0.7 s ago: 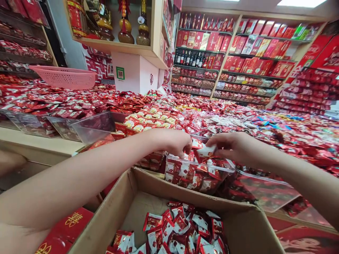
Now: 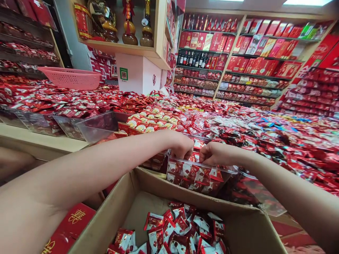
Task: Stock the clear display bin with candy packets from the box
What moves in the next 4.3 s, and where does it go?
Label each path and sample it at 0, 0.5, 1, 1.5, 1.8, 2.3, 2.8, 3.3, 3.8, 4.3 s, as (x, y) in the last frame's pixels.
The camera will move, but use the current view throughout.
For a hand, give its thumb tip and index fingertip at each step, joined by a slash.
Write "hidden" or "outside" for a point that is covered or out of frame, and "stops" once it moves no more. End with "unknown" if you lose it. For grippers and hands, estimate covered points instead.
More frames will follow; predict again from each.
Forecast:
red and white candy packet: (198, 149) (198, 151) (200, 149) (202, 150) (201, 150) (206, 156) (219, 169) (221, 169) (216, 166) (216, 166)
left hand: (179, 163)/(185, 165) (187, 161)/(187, 161) (186, 153)/(185, 152) (185, 162)/(187, 159) (184, 165)/(187, 163) (185, 160)/(186, 160) (187, 160)/(185, 157) (187, 157)/(195, 154) (186, 158)/(195, 154) (185, 162)/(191, 160)
right hand: (206, 165)/(203, 167) (204, 163)/(205, 164) (208, 160)/(209, 161) (210, 161)/(211, 162) (210, 162)/(211, 163) (211, 151)/(210, 151) (191, 159)/(204, 161) (197, 161)/(208, 162) (194, 163)/(202, 161) (195, 164)/(197, 165)

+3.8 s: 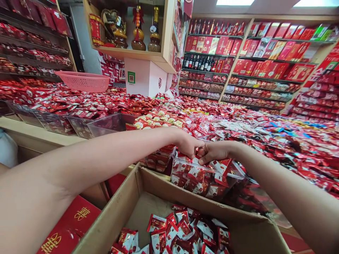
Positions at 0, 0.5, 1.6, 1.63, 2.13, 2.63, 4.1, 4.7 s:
red and white candy packet: (221, 170) (222, 170) (224, 166) (223, 166) (222, 167) hidden (222, 168) (238, 174)
left hand: (191, 160)/(200, 157) (190, 164)/(196, 163) (203, 169)/(197, 171) (204, 168)/(197, 171) (185, 168)/(191, 168) (194, 158)/(198, 159) (185, 167)/(190, 163) (221, 162)/(224, 143)
right hand: (199, 165)/(208, 164) (200, 167)/(202, 168) stops

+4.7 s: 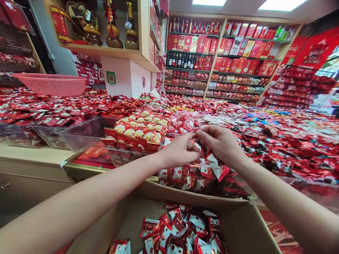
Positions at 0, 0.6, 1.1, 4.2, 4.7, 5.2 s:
red and white candy packet: (218, 167) (205, 154) (205, 156) hidden hidden hidden
red and white candy packet: hidden hidden hidden hidden (178, 212) (179, 191)
left hand: (202, 158)/(205, 139) (204, 155)/(206, 133) (192, 158)/(199, 156) (156, 184)/(164, 170) (176, 221)/(183, 184) (177, 200)/(179, 163)
right hand: (195, 132)/(196, 138) (200, 144)/(196, 132) (208, 149)/(208, 150) unknown

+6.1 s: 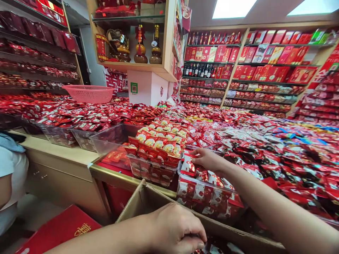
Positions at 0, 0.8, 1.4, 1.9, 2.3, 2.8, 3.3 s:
red and white candy packet: (189, 163) (187, 158) (189, 156) stops
red and white candy packet: hidden hidden hidden hidden hidden (213, 229) (223, 234)
left hand: (199, 246)/(207, 246) (195, 247)/(201, 248) outside/(180, 252) outside unknown
right hand: (192, 160)/(190, 157) (186, 166)/(188, 164) (197, 171)/(200, 177) unknown

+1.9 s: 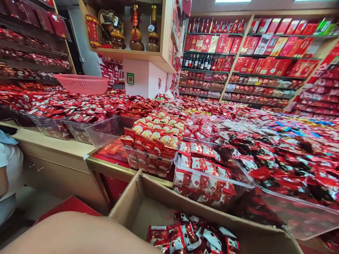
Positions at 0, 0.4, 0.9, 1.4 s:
red and white candy packet: hidden hidden (205, 214) (215, 218)

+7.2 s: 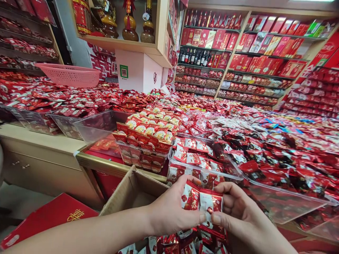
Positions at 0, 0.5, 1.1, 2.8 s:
red and white candy packet: (211, 210) (202, 195) hidden hidden
red and white candy packet: (191, 198) (185, 189) (192, 204) (192, 194)
left hand: (208, 220)/(201, 187) (206, 202)/(196, 181) (205, 210)/(201, 191) (189, 212)/(199, 205)
right hand: (214, 213)/(216, 195) (213, 218)/(203, 205) (208, 144)/(206, 144) (204, 209)/(194, 194)

